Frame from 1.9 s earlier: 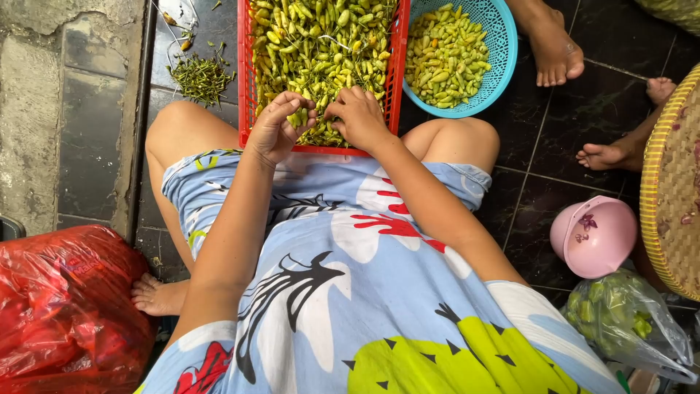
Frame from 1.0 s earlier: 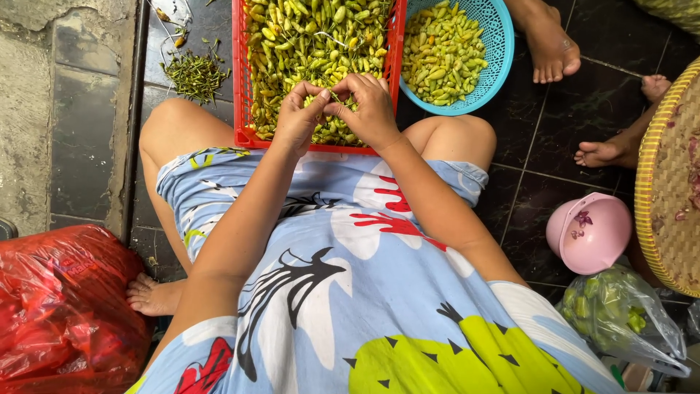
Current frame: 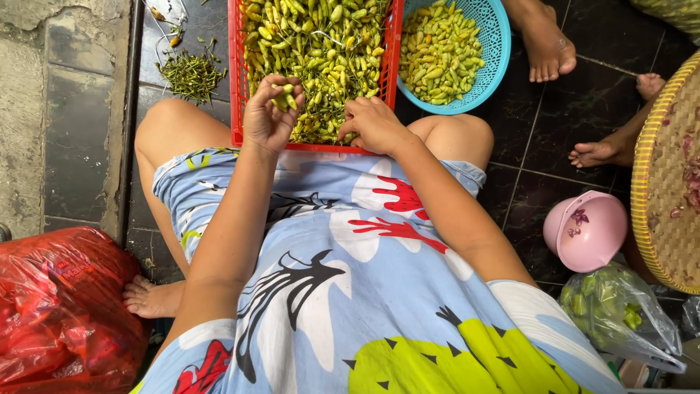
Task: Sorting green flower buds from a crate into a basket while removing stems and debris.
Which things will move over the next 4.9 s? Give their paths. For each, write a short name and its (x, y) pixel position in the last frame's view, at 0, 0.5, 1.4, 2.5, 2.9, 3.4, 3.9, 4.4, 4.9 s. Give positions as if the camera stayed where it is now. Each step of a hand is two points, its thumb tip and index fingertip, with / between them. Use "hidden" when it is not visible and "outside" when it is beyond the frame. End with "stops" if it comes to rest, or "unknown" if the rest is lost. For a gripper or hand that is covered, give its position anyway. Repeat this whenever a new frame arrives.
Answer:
handful of green chili buds: (284, 100) (279, 103) (309, 111) (320, 126) (323, 130) (318, 120) (312, 84) hidden hidden
left hand: (282, 87)/(279, 80) (277, 82)/(276, 78) (317, 92)/(311, 93) (335, 112)/(334, 107) (330, 113)/(333, 111) (329, 94)/(331, 96) (315, 60)/(314, 62) (436, 14)/outside (330, 67)/(330, 64)
right hand: (351, 142)/(343, 139) (355, 140)/(349, 130) (343, 90)/(342, 78) (339, 107)/(344, 105) (342, 106)/(339, 112) (331, 88)/(339, 91) (340, 84)/(346, 80) (366, 73)/(365, 75) (340, 61)/(339, 63)

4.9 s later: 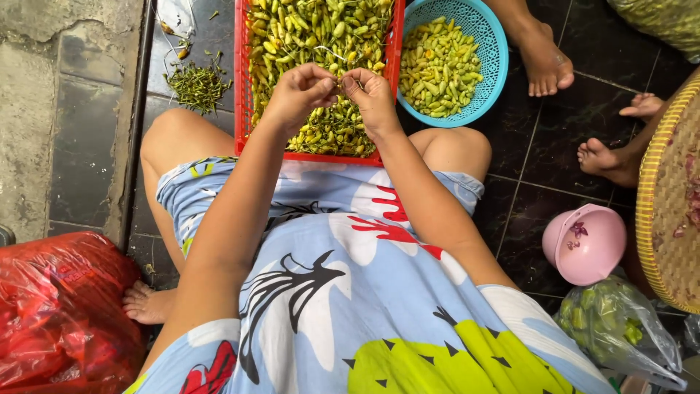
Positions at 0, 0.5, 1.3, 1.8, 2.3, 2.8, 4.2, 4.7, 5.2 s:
small handful of green chili buds: (334, 86) (275, 119) (280, 111) (279, 118) (307, 123) (314, 124) hidden hidden hidden
left hand: (332, 83)/(332, 80) (274, 105)/(271, 103) (279, 95)/(284, 94) (293, 110)/(286, 102) (305, 111)/(313, 113) (330, 120)/(328, 117) (164, 270)/(168, 277) (63, 261)/(103, 243) (302, 145)/(301, 139)
right hand: (342, 77)/(341, 79) (329, 113)/(325, 108) (332, 110)/(320, 101) (312, 118)/(313, 115) (320, 99)/(317, 101) (324, 102)/(324, 104) (347, 107)/(345, 109) (343, 101)/(342, 101) (299, 116)/(303, 106)

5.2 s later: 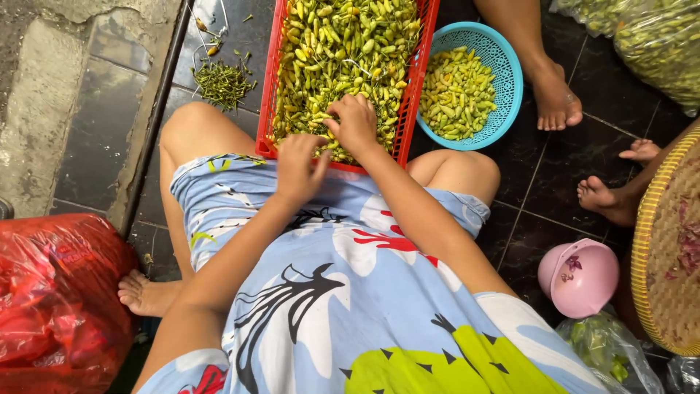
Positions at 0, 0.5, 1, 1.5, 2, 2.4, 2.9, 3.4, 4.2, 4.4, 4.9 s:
handful of green chili buds: hidden hidden hidden hidden (339, 134) (341, 140) (345, 145) (338, 148) (302, 131) (331, 138) (320, 141)
left hand: (328, 151)/(328, 145) (348, 139)/(342, 123) (318, 140)/(328, 141) (311, 133)/(318, 132) (352, 131)/(352, 127) (358, 146)/(359, 139) (361, 153)/(360, 136) (353, 146)/(354, 146) (311, 125)/(309, 118) (346, 131)/(345, 128) (323, 133)/(325, 125)
right hand: (324, 123)/(329, 114) (355, 132)/(358, 130) (363, 139)/(365, 126) (360, 117)/(362, 109) (354, 125)/(356, 121) (365, 126)/(361, 131) (355, 127)/(354, 121) (355, 139)/(357, 141) (340, 103)/(342, 101) (352, 134)/(355, 131) (357, 93)/(346, 82)

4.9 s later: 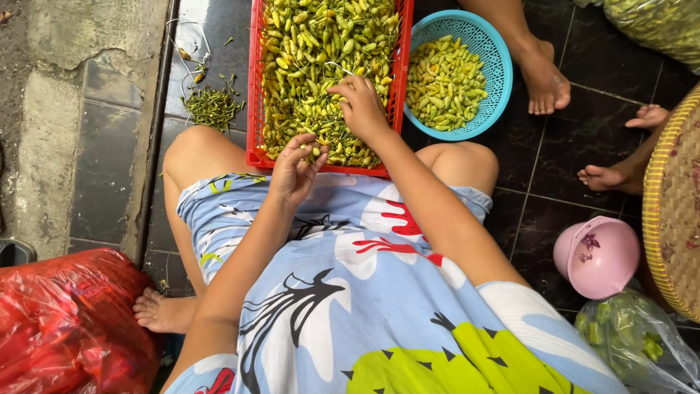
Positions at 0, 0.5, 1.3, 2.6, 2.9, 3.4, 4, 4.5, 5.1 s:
handful of green chili buds: (310, 154) (302, 151) (326, 151) (292, 156) (291, 154) (305, 160) (334, 147) (334, 159) (321, 144)
left hand: (311, 146)/(313, 137) (304, 141)/(302, 132) (330, 143)/(331, 139) (286, 142)/(292, 140) (283, 140)/(288, 138) (299, 146)/(305, 143) (351, 138)/(351, 132) (353, 162)/(351, 155) (335, 139)/(334, 133)
right hand: (341, 100)/(328, 91) (352, 113)/(349, 106) (344, 130)/(341, 135) (359, 161)/(341, 137) (369, 150)/(347, 125) (364, 146)/(353, 132) (347, 130)/(349, 128) (348, 137)/(349, 149) (347, 131)/(344, 126)

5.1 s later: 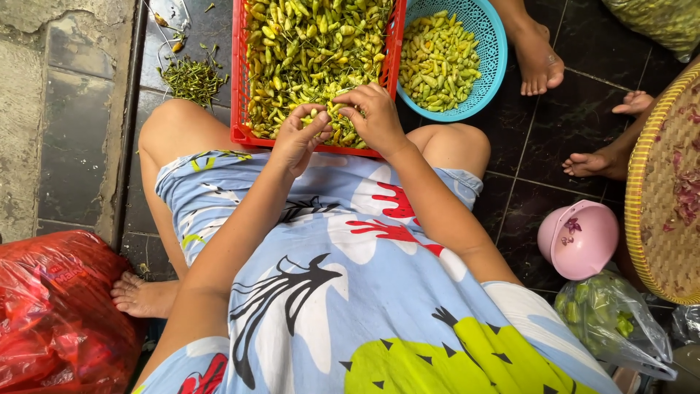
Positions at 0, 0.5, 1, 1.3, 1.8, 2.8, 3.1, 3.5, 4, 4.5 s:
handful of green chili buds: (311, 120) (310, 114) (297, 118) (313, 117) (304, 119) (323, 111) (319, 122) (314, 124) (322, 124) (330, 129)
left hand: (325, 116)/(324, 110) (321, 107)/(323, 105) (295, 106)/(298, 103) (322, 109)/(324, 104) (302, 108)/(308, 103) (335, 108)/(338, 104) (323, 111)/(327, 107) (317, 110)/(320, 109) (342, 120)/(339, 109) (342, 121)/(342, 116)
right hand: (338, 107)/(335, 102) (330, 101)/(332, 106) (321, 96)/(318, 90) (324, 101)/(330, 105) (354, 133)/(346, 124) (342, 102)/(342, 115) (368, 135)/(366, 123) (368, 131)/(374, 127) (352, 122)/(355, 118) (351, 112)/(352, 116)

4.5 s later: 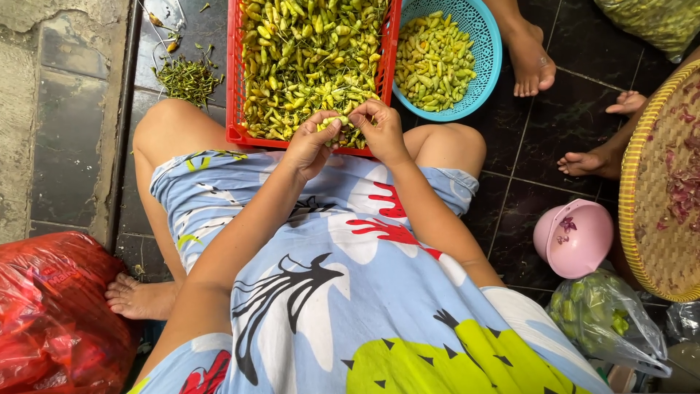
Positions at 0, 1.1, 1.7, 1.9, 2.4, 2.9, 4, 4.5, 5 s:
handful of green chili buds: (327, 129) (291, 121) (323, 107) (311, 116) (298, 120) (313, 116) (305, 124) (294, 128) (304, 119)
left hand: (339, 121)/(338, 116) (291, 99)/(291, 103) (335, 88)/(334, 86) (318, 92)/(316, 90) (298, 98)/(301, 96) (333, 108)/(327, 103) (323, 118)/(323, 105) (292, 106)/(298, 103) (316, 107)/(311, 97)
right hand: (348, 112)/(348, 116) (329, 108)/(329, 99) (339, 79)/(337, 80) (356, 80)/(344, 67) (335, 99)/(338, 89) (335, 105)/(342, 104) (337, 94)/(338, 85) (337, 99)/(337, 90) (328, 91)/(332, 86)

